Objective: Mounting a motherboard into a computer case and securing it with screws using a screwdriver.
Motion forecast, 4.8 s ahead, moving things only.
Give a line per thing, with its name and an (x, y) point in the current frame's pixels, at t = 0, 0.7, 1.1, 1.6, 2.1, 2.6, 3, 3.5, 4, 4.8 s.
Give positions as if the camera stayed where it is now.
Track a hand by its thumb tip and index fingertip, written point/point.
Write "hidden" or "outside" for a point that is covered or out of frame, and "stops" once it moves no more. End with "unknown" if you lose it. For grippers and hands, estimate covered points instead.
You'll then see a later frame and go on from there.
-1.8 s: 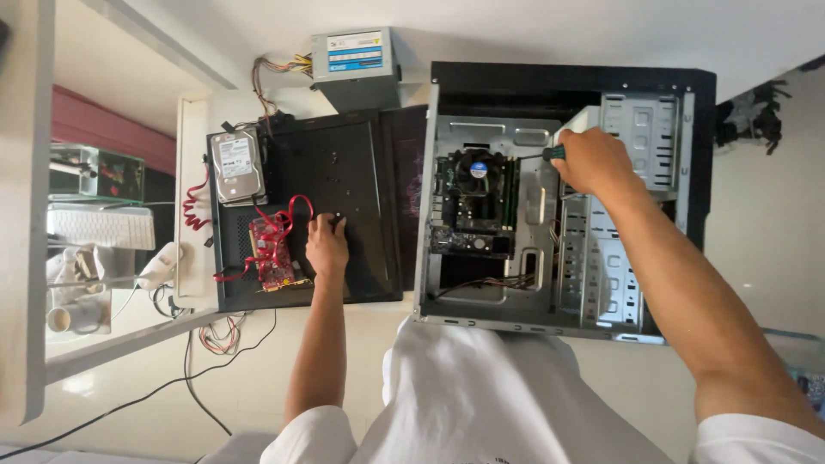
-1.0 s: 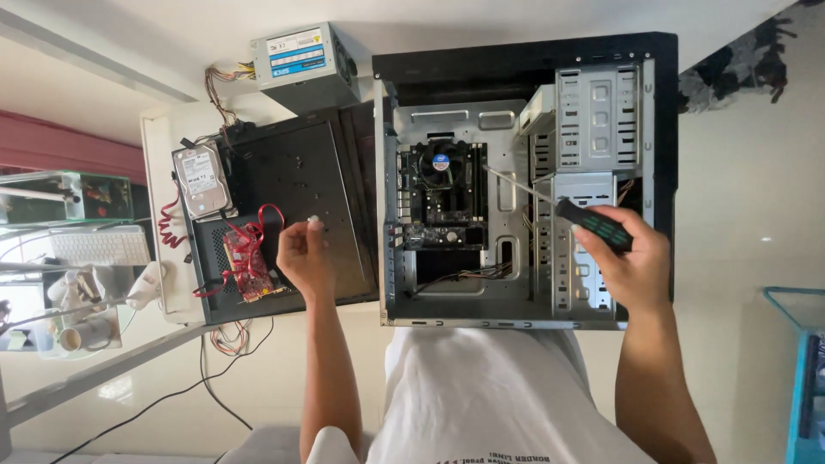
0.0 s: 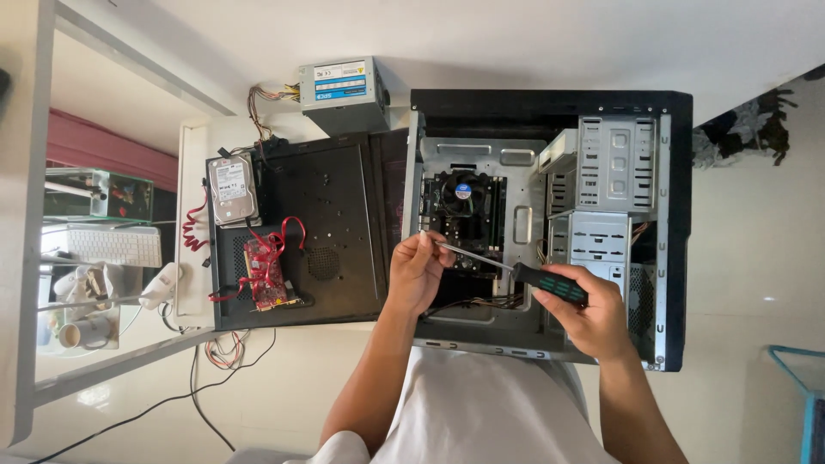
screwdriver with black and green handle: (522, 273) (521, 265) (516, 265) (515, 265) (514, 265) (554, 248) (540, 254) (542, 259) (541, 257) (529, 251)
small metal screw: (432, 241) (441, 230) (435, 229) (436, 229) (430, 227) (494, 233) hidden hidden hidden hidden
left hand: (427, 235)/(443, 240) (437, 221)/(445, 224) (432, 215)/(445, 226) (431, 220)/(445, 223) (422, 221)/(446, 223) (489, 265)/(480, 246) (477, 279)/(505, 217) (484, 280)/(508, 237) (487, 280)/(506, 251) (487, 281)/(509, 245)
right hand: (540, 293)/(546, 274) (535, 283)/(543, 261) (531, 286)/(538, 268) (527, 285)/(533, 266) (528, 286)/(532, 271) (573, 264)/(577, 249) (552, 267)/(556, 250) (552, 271)/(555, 253) (550, 270)/(552, 251) (537, 264)/(542, 243)

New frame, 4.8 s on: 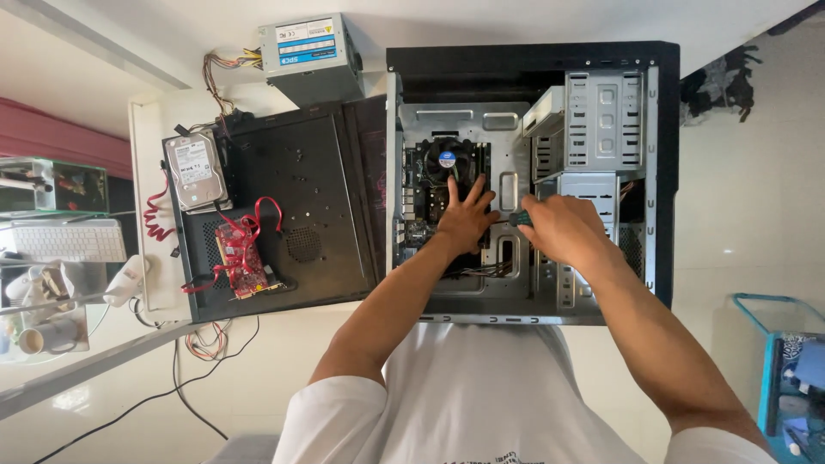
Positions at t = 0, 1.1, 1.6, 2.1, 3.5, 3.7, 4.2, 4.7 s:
screwdriver with black and green handle: (518, 219) (494, 203) (494, 200) (494, 203) (491, 195) (490, 196) (490, 199) (498, 211)
left hand: (475, 252)/(495, 215) (492, 227)/(490, 206) (490, 222)/(490, 203) (489, 222)/(488, 215) (489, 217)/(488, 210) (488, 217)/(485, 208) (490, 220)/(487, 207) (418, 149)/(385, 117)
right hand: (527, 232)/(530, 210) (512, 227)/(491, 199) (518, 218)/(487, 198) (497, 223)/(500, 201) (489, 209)/(503, 187) (493, 217)/(496, 192) (493, 221)/(503, 204) (521, 229)/(508, 214)

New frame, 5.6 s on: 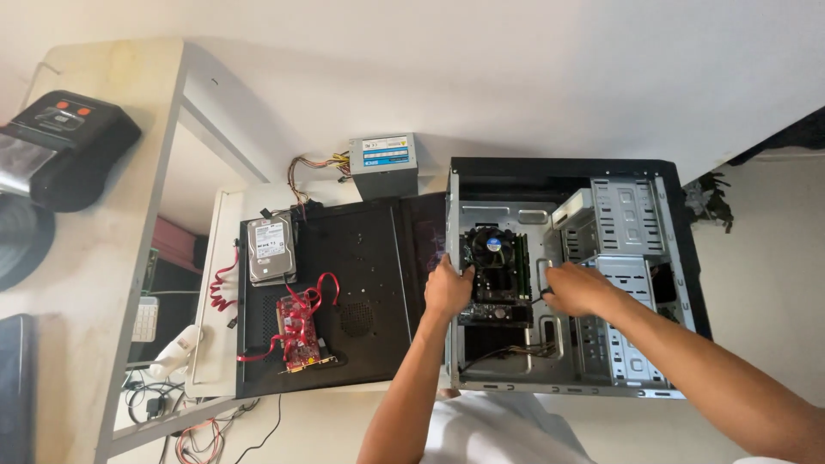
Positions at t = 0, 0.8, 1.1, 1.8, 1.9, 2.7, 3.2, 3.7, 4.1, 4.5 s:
right hand: (547, 302)/(555, 294) (543, 298)/(547, 276) (553, 297)/(557, 281) (565, 307)/(561, 293) (567, 321)/(568, 298) (562, 309)/(566, 293) (563, 303)/(572, 280) (564, 304)/(569, 279) (562, 307)/(570, 283) (554, 301)/(563, 286)

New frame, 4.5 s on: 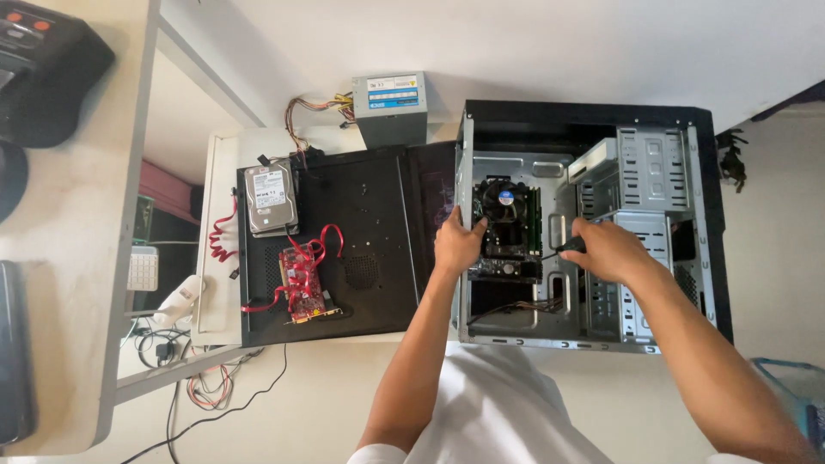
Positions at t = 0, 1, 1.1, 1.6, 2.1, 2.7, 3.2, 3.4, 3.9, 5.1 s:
screwdriver with black and green handle: (567, 247) (573, 235) (574, 236) (577, 233) (580, 231) (575, 236) stops
left hand: (487, 223)/(460, 210) (578, 158)/(570, 152) (566, 149)/(555, 139) (511, 105)/(510, 117) (506, 104)/(495, 120) (511, 103)/(500, 119) (515, 103)/(512, 116) stops
right hand: (568, 257)/(578, 243) (561, 245)/(564, 235) (565, 244)/(566, 238) (565, 237)/(572, 233) (577, 234)/(581, 228) (572, 241)/(578, 233) (565, 248)/(577, 227) stops

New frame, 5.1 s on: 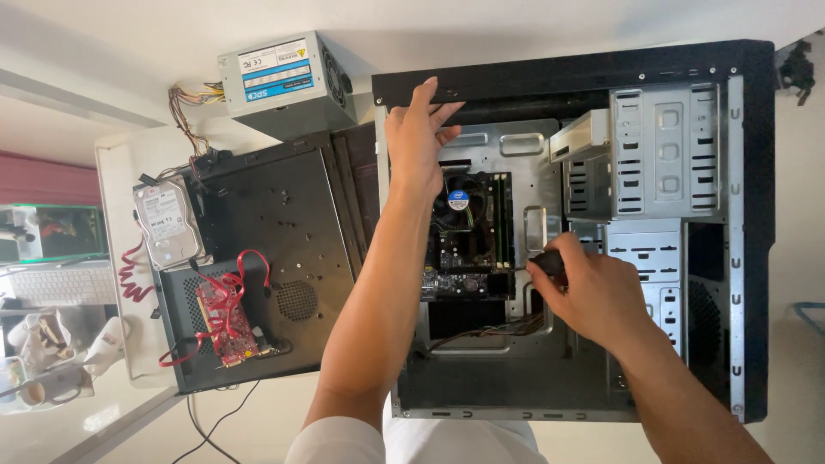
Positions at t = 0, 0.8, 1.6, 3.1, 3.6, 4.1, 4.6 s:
screwdriver with black and green handle: (544, 263) (539, 266) (546, 261) (530, 292) (539, 276) (540, 282) (546, 278)
open black computer case: (567, 238) (567, 238) (567, 238) (571, 225) (574, 226) (576, 220) (573, 217)
left hand: (432, 81)/(443, 91) (433, 80)/(441, 91) (434, 82)/(441, 89) (426, 349)/(404, 307) (418, 365)/(400, 306) stops
right hand: (530, 275)/(553, 254) (524, 274)/(539, 259) (533, 273)/(552, 244) (547, 313)/(541, 282) (543, 286)/(562, 261) (553, 301)/(559, 264) (554, 296)/(562, 263)

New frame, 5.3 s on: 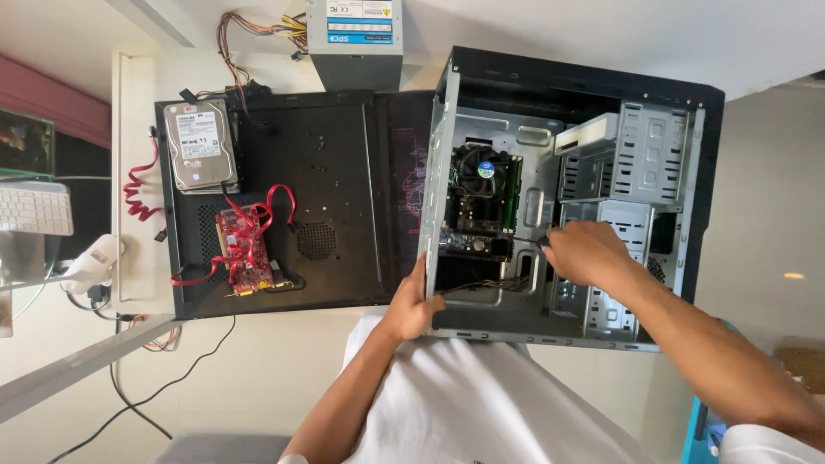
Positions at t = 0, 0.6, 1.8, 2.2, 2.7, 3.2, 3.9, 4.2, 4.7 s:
right hand: (550, 250)/(568, 257) (563, 262)/(566, 257) (572, 254)/(566, 268) (574, 255)/(567, 268) (564, 263)/(552, 255) (575, 257)/(561, 268) (571, 263)/(559, 273) (554, 253)/(555, 264) (575, 249)/(563, 233)

